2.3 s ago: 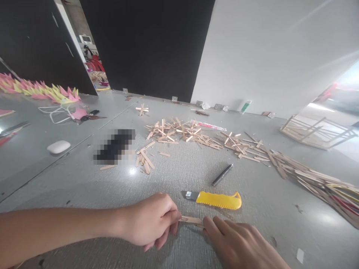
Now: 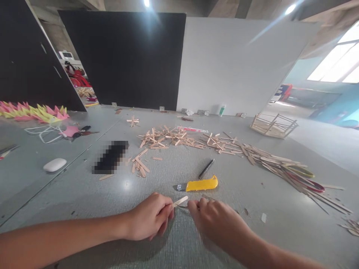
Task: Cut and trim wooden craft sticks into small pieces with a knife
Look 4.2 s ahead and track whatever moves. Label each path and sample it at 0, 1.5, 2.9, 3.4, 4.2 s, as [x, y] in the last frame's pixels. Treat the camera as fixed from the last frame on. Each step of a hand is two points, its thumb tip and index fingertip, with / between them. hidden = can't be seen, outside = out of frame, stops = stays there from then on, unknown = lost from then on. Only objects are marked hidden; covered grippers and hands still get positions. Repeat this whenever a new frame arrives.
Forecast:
wooden craft stick: [178, 203] [174, 195] [173, 193] [174, 188] [179, 181]
slim yellowish craft knife: [184, 208] [180, 198] hidden [182, 191] [188, 194]
left hand: [178, 208]/[169, 221] [174, 203]/[169, 217] [175, 199]/[169, 213] [177, 194]/[170, 214] [180, 190]/[179, 200]
right hand: [201, 208]/[197, 214] [198, 198]/[193, 204] [191, 201]/[188, 206] [197, 189]/[191, 193] [192, 197]/[188, 206]

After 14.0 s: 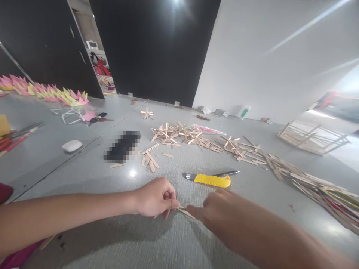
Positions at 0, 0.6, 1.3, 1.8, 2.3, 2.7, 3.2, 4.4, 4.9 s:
wooden craft stick: [184, 211] [183, 209] [182, 208] [186, 208] [180, 195] [179, 196] [185, 194] [188, 198] [188, 198]
slim yellowish craft knife: hidden hidden hidden hidden hidden [188, 210] [202, 208] [208, 204] [195, 213]
left hand: [180, 206]/[172, 213] [181, 205]/[171, 211] [181, 207]/[172, 211] [184, 206]/[172, 209] [175, 193]/[165, 200] [172, 196]/[163, 201] [181, 196]/[173, 206] [181, 201]/[174, 207] [182, 202]/[174, 208]
right hand: [207, 216]/[197, 215] [211, 218]/[212, 234] [205, 227]/[205, 238] [221, 231]/[196, 213] [205, 211]/[187, 200] [193, 223]/[182, 210] [207, 219]/[190, 200] [214, 209]/[198, 200] [200, 229]/[188, 206]

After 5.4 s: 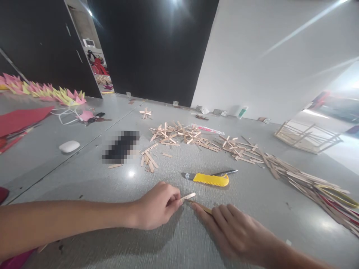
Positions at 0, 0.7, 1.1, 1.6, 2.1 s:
wooden craft stick: [187, 197] [186, 196] [187, 195] [185, 191] [180, 189]
slim yellowish craft knife: [205, 209] [204, 208] [206, 203] [203, 202] [193, 205]
left hand: [183, 204]/[171, 210] [184, 201]/[174, 208] [185, 199]/[174, 208] [182, 193]/[174, 204] [180, 196]/[170, 206]
right hand: [212, 224]/[195, 204] [212, 215]/[195, 200] [212, 212]/[195, 201] [209, 214]/[192, 198] [201, 214]/[185, 197]

